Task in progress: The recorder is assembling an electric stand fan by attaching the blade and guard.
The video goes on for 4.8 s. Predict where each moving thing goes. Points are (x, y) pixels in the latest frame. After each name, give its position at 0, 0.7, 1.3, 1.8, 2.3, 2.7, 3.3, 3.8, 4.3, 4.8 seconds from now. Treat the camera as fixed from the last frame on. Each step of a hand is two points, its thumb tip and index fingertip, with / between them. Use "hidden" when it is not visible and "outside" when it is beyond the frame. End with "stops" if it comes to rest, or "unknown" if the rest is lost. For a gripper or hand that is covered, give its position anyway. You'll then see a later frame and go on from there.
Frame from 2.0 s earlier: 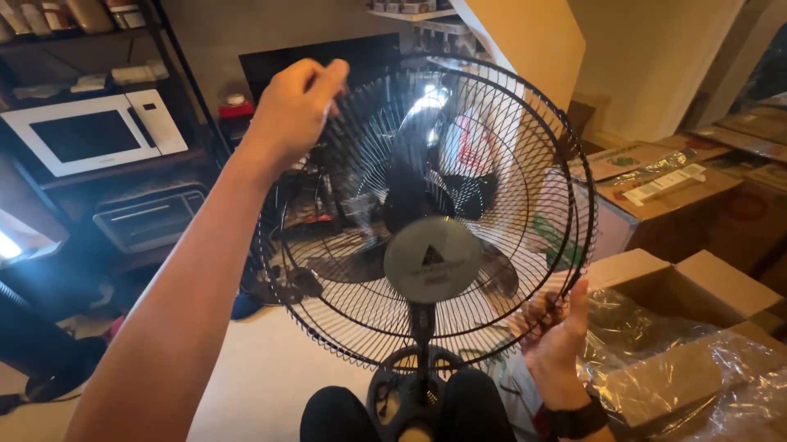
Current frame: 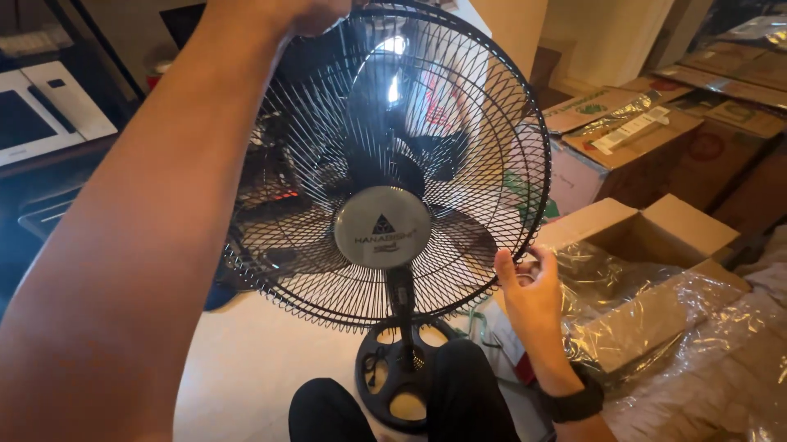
black wire front fan guard: (384, 190) (387, 196) (403, 217) (385, 214) (349, 238) (340, 258) (317, 266) (357, 270) (371, 287) (327, 288)
right hand: (501, 256)/(524, 248) (553, 252)/(542, 251) (593, 250)/(576, 251) (600, 241)/(586, 244) (568, 182)/(568, 198) (506, 196)/(520, 217) (466, 225)/(485, 245) (557, 229)/(563, 247) (596, 235)/(583, 236) (440, 147)/(447, 165)

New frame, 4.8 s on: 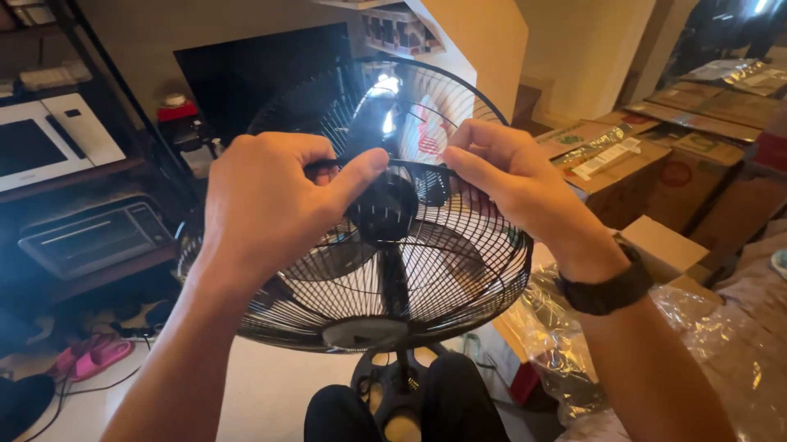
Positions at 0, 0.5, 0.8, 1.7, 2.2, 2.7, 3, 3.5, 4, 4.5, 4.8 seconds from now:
black wire front fan guard: (359, 270) (338, 271) (346, 275) (371, 325) (395, 349) (403, 365) (400, 360) (398, 365) (397, 368) (390, 369) (397, 374)
left hand: (380, 167)/(322, 198) (383, 175)/(326, 203) (385, 176)/(332, 190) (356, 213)/(326, 244) (409, 275)/(387, 257) (433, 269)/(394, 282) (434, 272)/(403, 280) (427, 276)/(426, 283) (424, 287)/(428, 283) (413, 287)/(412, 282) (413, 291)/(391, 282)
right hand: (451, 158)/(456, 173) (432, 177)/(457, 195) (429, 181)/(456, 197) (438, 243)/(447, 263) (403, 301)/(404, 302) (404, 299)/(422, 296) (409, 296)/(412, 289) (400, 304)/(420, 303) (395, 312)/(432, 310) (385, 314)/(411, 313) (396, 308)/(405, 303)

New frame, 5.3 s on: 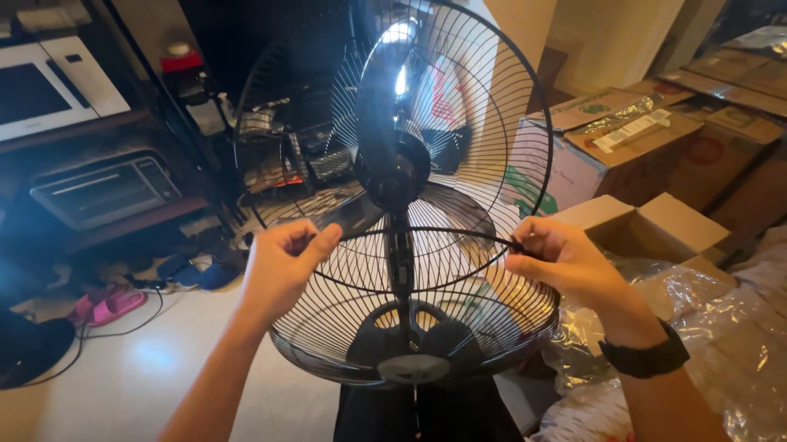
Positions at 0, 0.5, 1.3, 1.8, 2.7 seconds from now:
black wire front fan guard: (412, 314) (403, 312) (392, 324) (389, 323) (385, 328)
left hand: (338, 233)/(325, 258) (422, 238)/(410, 226) (418, 232)/(390, 253) (426, 231)/(401, 250) (418, 241)/(377, 252)
right hand: (508, 267)/(509, 253) (402, 266)/(419, 218) (382, 258)/(437, 258) (398, 253)/(442, 259) (393, 267)/(432, 268)

